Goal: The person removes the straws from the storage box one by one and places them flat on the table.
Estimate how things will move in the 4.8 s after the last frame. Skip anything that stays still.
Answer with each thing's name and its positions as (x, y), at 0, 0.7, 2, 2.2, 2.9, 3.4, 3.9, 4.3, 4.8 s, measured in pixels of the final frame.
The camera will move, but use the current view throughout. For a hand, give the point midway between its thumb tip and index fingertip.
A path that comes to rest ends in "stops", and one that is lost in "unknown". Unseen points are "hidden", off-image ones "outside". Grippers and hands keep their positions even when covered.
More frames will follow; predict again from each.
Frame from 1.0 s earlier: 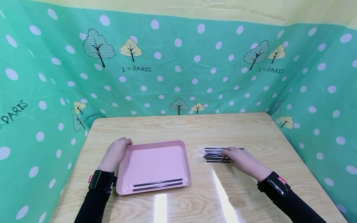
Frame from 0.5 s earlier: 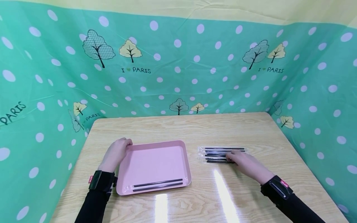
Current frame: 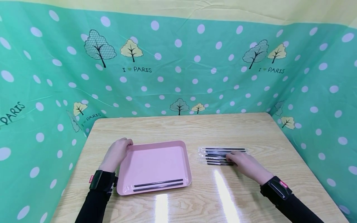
wrapped black straw: (158, 183) (158, 183) (158, 183) (158, 183) (158, 183) (158, 183) (160, 184) (159, 184) (159, 175)
right hand: (233, 165) (232, 163) (202, 158) (190, 159) (159, 175) (158, 182) (157, 184) (158, 185) (159, 176)

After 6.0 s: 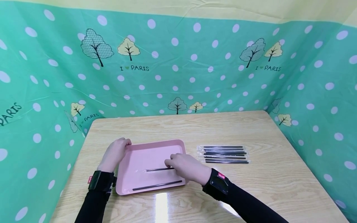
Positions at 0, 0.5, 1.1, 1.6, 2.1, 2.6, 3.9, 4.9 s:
wrapped black straw: (171, 168) (188, 165) (208, 162) (224, 160) (226, 162) stops
right hand: (173, 168) (189, 165) (212, 163) (230, 162) (230, 163) (230, 165) (214, 158) (158, 177)

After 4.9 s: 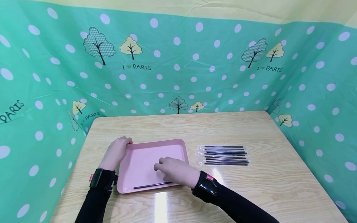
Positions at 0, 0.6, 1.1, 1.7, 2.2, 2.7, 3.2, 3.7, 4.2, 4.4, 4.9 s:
wrapped black straw: (158, 185) (158, 185) (158, 182) (159, 181) (158, 171) (166, 169) (183, 164) (200, 161) (216, 159) (224, 159) (227, 162)
right hand: (160, 176) (157, 180) (156, 183) (157, 182) (158, 172) (166, 169) (184, 165) (203, 161) (219, 160) (228, 161) (231, 164)

